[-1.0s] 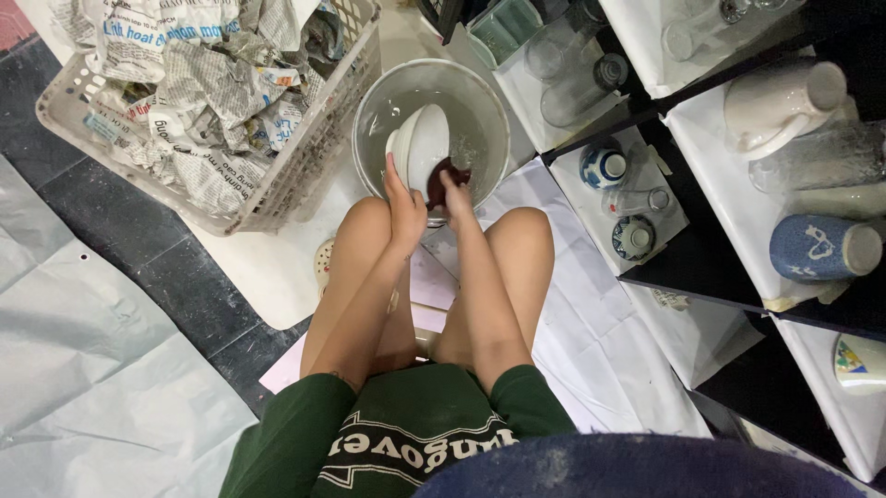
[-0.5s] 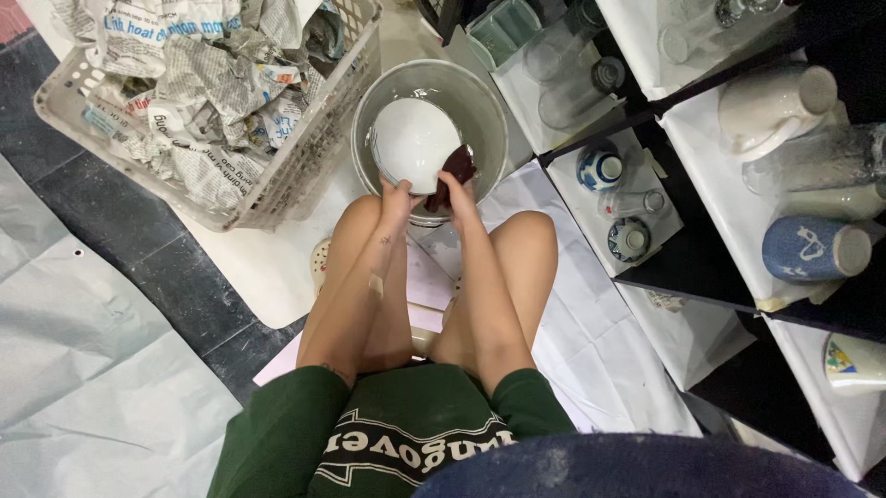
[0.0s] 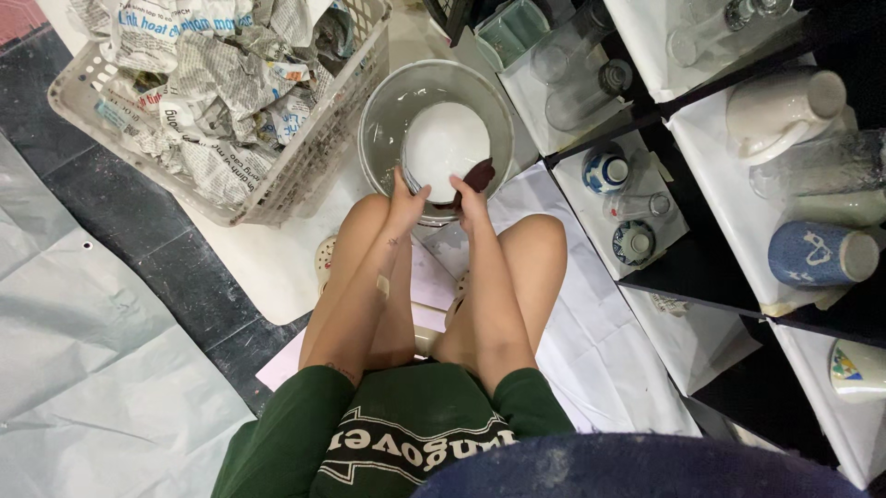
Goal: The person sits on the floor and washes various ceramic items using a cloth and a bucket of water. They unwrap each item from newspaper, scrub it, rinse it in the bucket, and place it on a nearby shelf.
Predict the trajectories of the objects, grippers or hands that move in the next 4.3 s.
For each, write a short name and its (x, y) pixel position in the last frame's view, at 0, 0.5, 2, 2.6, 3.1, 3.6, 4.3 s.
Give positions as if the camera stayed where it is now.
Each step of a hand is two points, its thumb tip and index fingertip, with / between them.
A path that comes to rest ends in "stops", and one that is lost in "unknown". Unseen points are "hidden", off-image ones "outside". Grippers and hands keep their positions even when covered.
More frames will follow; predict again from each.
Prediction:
white ceramic bowl: (446, 148) (454, 149) (401, 146) (437, 183) (469, 180) (642, 377) (650, 336)
dark maroon cloth: (475, 178) (483, 178) (461, 203) hidden hidden (467, 216) (467, 216)
left hand: (430, 183)/(401, 155) (421, 175)/(400, 158) (362, 172)/(359, 140) (386, 173)/(416, 155) (419, 182)/(431, 142) (563, 325)/(581, 317) (568, 323)/(583, 312)
right hand: (453, 177)/(457, 169) (463, 173)/(471, 165) (462, 222)/(499, 198) (468, 194)/(478, 161) (505, 210)/(522, 180) (666, 409)/(698, 414) (668, 365)/(697, 361)

